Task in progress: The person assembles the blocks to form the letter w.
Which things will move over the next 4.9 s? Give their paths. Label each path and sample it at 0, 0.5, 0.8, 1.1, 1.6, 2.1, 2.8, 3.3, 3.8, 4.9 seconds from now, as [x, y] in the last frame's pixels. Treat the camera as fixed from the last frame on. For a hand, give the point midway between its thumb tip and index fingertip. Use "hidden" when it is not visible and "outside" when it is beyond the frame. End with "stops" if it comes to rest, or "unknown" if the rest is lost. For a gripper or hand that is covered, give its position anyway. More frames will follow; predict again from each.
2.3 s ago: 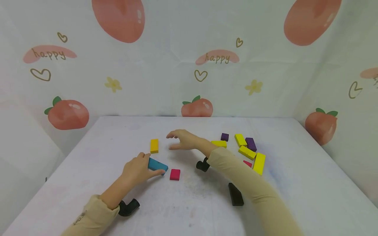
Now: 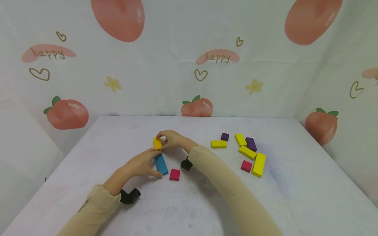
right hand: [156, 145] [155, 145] [154, 145] [154, 146] [154, 145] [154, 147] [157, 143] [169, 157] [176, 171] [175, 178]

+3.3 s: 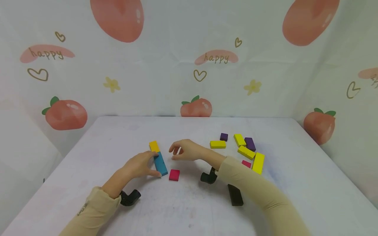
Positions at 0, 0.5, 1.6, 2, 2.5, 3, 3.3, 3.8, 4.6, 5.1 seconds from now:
right hand: [169, 157] [175, 171] [174, 178] [172, 180] [171, 179] [171, 179] [174, 177] [190, 159] [218, 143] [215, 145]

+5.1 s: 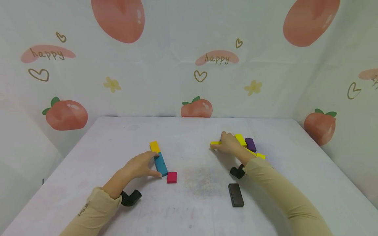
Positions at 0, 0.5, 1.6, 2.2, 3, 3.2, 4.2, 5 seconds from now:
yellow rectangular block: [217, 144] [215, 143] [192, 155] [186, 162] [183, 166] stops
right hand: [216, 145] [213, 143] [188, 156] [181, 164] [178, 168] [178, 168] [178, 167] [209, 167]

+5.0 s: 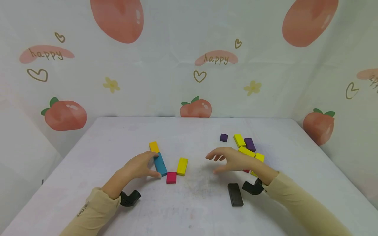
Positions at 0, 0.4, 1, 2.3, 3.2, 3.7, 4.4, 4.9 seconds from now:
dark brown rectangular block: [236, 195] [236, 195] [235, 195] [218, 165] [200, 152] [190, 150] [186, 150] [186, 151]
right hand: [208, 167] [226, 183] [230, 195] [216, 167] [197, 153] [186, 149] [182, 150] [182, 151]

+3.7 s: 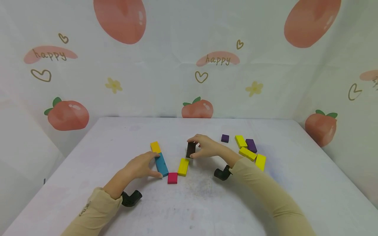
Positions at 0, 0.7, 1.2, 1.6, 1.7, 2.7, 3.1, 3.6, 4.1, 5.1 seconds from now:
right hand: [188, 150] [184, 150] [183, 152] [183, 152] [183, 151] [185, 148] [199, 141] [222, 135] stops

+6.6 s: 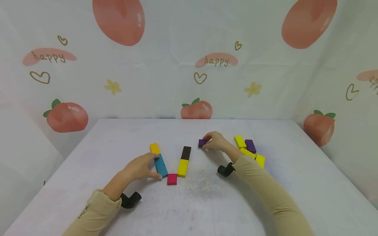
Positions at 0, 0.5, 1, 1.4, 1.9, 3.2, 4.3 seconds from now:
purple square block: [202, 143] [197, 144] stops
right hand: [201, 144] [195, 145] [194, 146] [193, 146] [193, 146] [230, 144] [243, 154]

